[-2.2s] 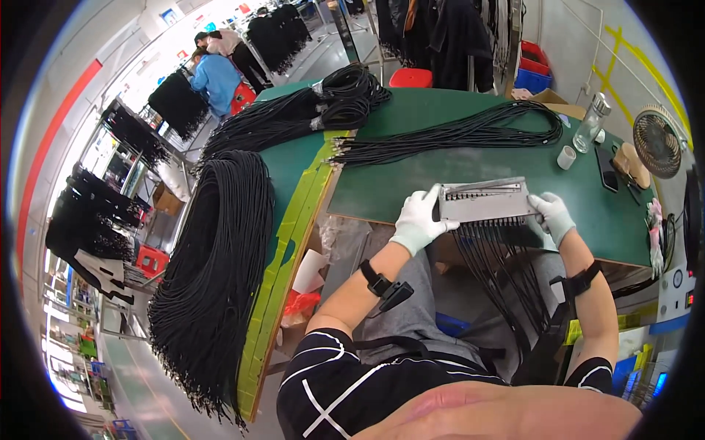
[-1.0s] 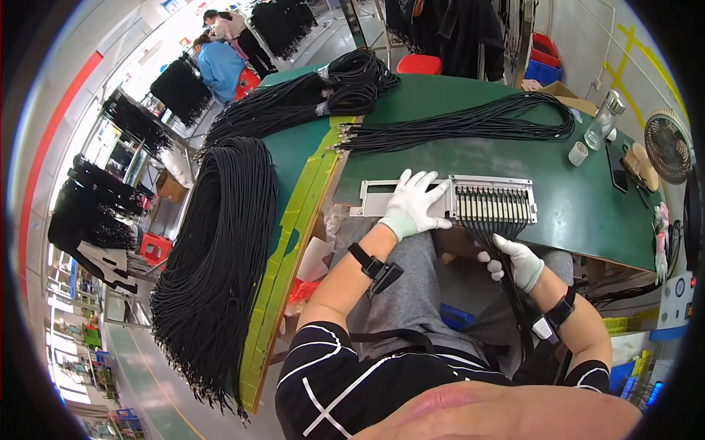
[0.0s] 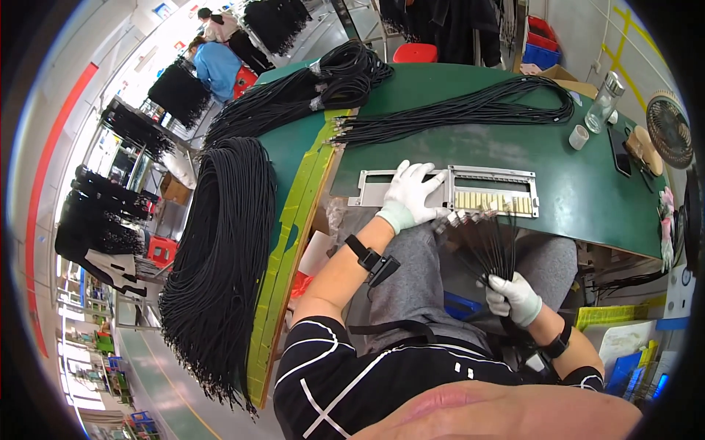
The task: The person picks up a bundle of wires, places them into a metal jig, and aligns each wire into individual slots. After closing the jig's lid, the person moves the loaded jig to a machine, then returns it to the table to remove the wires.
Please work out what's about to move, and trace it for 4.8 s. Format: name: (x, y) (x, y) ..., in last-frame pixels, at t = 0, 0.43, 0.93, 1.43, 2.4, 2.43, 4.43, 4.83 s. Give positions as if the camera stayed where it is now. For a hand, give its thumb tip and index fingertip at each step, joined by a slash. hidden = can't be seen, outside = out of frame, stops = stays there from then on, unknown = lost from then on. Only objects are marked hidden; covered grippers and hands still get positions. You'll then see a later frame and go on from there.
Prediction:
bundle of black wires: (504, 299) (518, 289) (494, 201) (471, 116) hidden hidden hidden hidden
left hand: (446, 214)/(444, 171) (515, 258)/(534, 242) (324, 129)/(339, 131) (355, 118)/(359, 133) (351, 207)/(345, 197) (318, 193)/(310, 186) (200, 172)/(204, 172) (212, 170)/(210, 169)
right hand: (498, 270)/(487, 279) (504, 291)/(496, 299) (586, 254)/(587, 242) (537, 158)/(534, 127) (511, 191)/(507, 164) stops

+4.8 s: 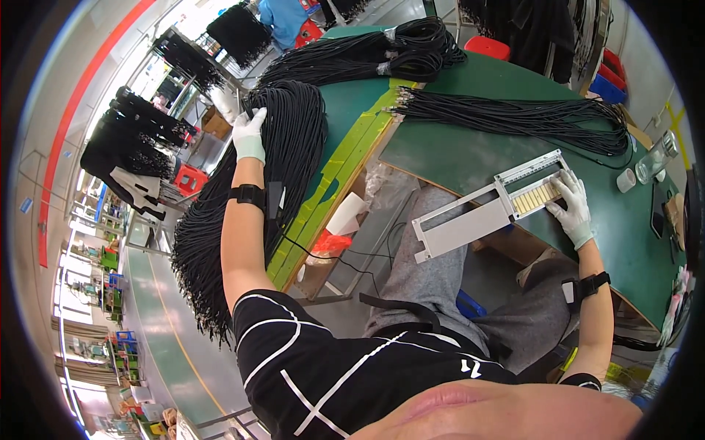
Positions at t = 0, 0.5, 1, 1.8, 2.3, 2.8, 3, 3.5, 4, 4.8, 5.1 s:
bundle of black wires: hidden (253, 111) (216, 155) (221, 214) (223, 180) (213, 176) (448, 177) (598, 237) (611, 244) (613, 234) (612, 235)
left hand: (262, 109)/(259, 108) (262, 103)/(259, 101) (224, 133)/(236, 141) (238, 198)/(229, 189) (224, 170)/(221, 154) (152, 148)/(153, 125) (228, 130)/(240, 108) (527, 177)/(533, 172) (517, 182)/(520, 160) (472, 219)/(469, 196) (473, 220)/(467, 193)
right hand: (549, 206)/(553, 179) (551, 205)/(555, 179) (558, 176)/(544, 156) (230, 138)/(238, 158) (202, 128)/(246, 157) unknown

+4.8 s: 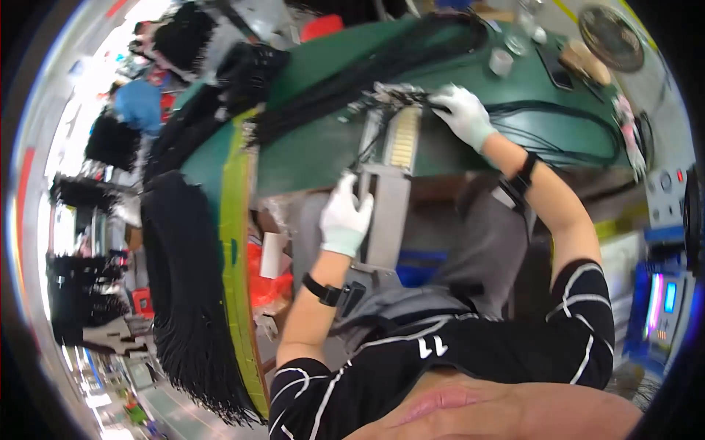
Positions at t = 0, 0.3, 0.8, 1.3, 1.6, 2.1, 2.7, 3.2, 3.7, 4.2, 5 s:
metal wire jig with hinged lid: (389, 156) (393, 149) (395, 145) stops
bundle of black wires: (518, 121) (517, 122) (512, 122) (509, 125) (505, 117) (507, 119) (502, 116) (511, 120) stops
left hand: (369, 196)/(353, 177) (372, 195)/(352, 175) (386, 193)/(363, 172) (375, 147)/(354, 122) (379, 146)/(368, 122) (379, 143)/(374, 133) (380, 153)/(372, 152) (368, 151)/(364, 151) (364, 149)/(365, 145) (379, 154)/(379, 144) (383, 148)/(374, 149)
right hand: (435, 110)/(431, 101) (449, 117)/(438, 108) (458, 140)/(449, 120) (450, 121)/(446, 96) (438, 130)/(433, 110) (434, 124)/(429, 114) (395, 157)/(389, 145) (427, 150)/(426, 143) (428, 150)/(430, 143) (427, 148)/(425, 143) (434, 149)/(436, 136)

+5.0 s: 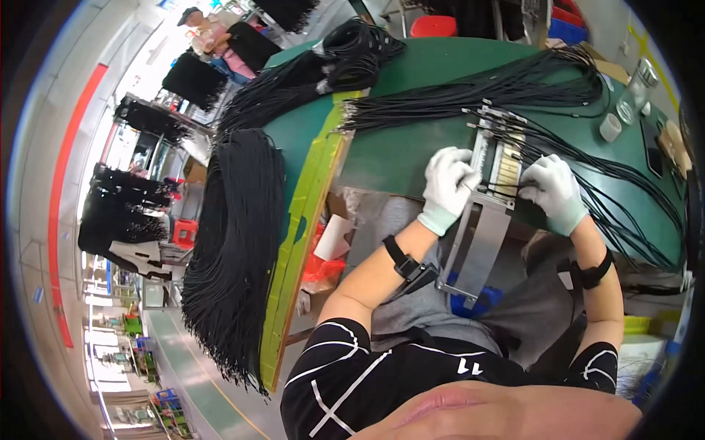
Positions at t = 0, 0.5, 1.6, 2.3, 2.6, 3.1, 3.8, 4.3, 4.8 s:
left hand: (476, 176)/(467, 175) (479, 184)/(471, 184) (463, 170)/(464, 167) (491, 199)/(488, 186) (486, 179)/(477, 177) (461, 165)/(458, 165) (468, 164)/(469, 163) (491, 187)/(489, 174) (483, 172)/(480, 169)
right hand: (524, 194)/(530, 181) (493, 196)/(494, 181) (518, 186)/(518, 182) (526, 171)/(530, 161) (500, 187)/(502, 174) (510, 180)/(511, 174) (514, 178)/(518, 176) (523, 165)/(528, 156) (497, 185)/(498, 171)

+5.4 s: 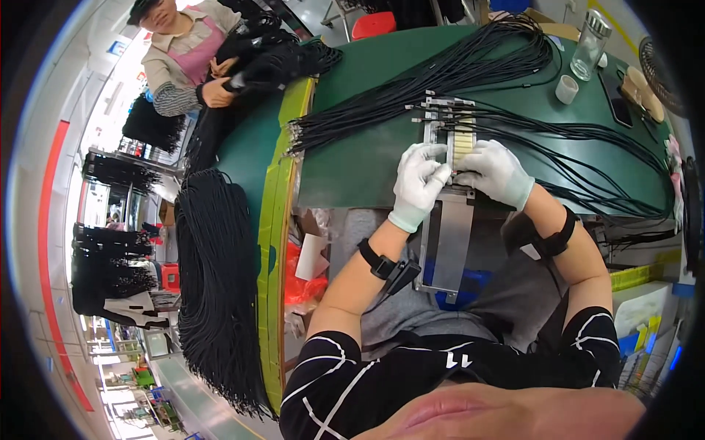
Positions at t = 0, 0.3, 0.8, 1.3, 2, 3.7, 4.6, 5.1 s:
left hand: (444, 170)/(443, 175) (436, 167)/(438, 173) (418, 156)/(419, 155) (441, 165)/(443, 154) (437, 161)/(432, 153) (415, 152)/(414, 148) (457, 176)/(456, 157) (442, 156)/(434, 154)
right hand: (461, 182)/(459, 168) (461, 174)/(459, 161) (479, 159)/(480, 153) (474, 163)/(478, 158) (487, 133)/(490, 130) (485, 146)/(488, 143) (480, 147)/(485, 140) (461, 159)/(464, 146)

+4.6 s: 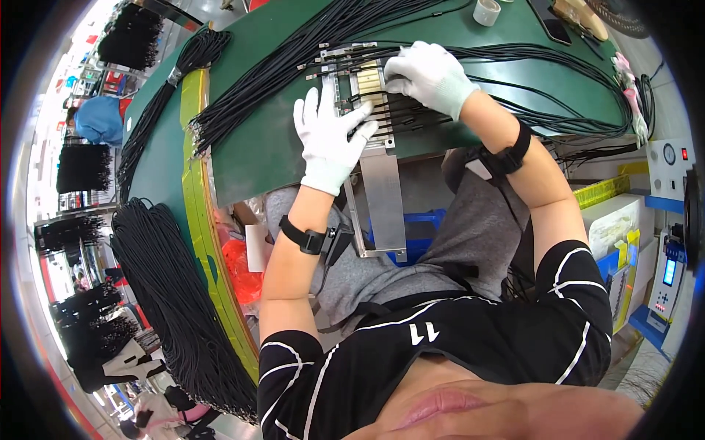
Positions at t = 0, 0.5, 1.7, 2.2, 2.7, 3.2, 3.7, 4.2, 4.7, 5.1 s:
bundle of black wires: (507, 79) (505, 78) (503, 74) (500, 74) (490, 72) (496, 74) (504, 76) (504, 77) (509, 67) (519, 74)
left hand: (372, 126)/(366, 106) (349, 109)/(340, 109) (368, 120)/(362, 104) (374, 114)/(369, 99) (355, 101)/(344, 103) (330, 97)/(326, 93) (320, 100)/(321, 97) (333, 101)/(335, 96) (364, 107)/(358, 91) (319, 86)/(308, 85)
right hand: (392, 88)/(396, 80) (370, 106)/(372, 92) (388, 83)/(389, 71) (402, 70)/(402, 60) (395, 88)/(393, 78) (394, 82)/(392, 72) (394, 79)/(398, 76) (392, 83)/(397, 80) (385, 80)/(390, 74) (371, 78)/(374, 68)

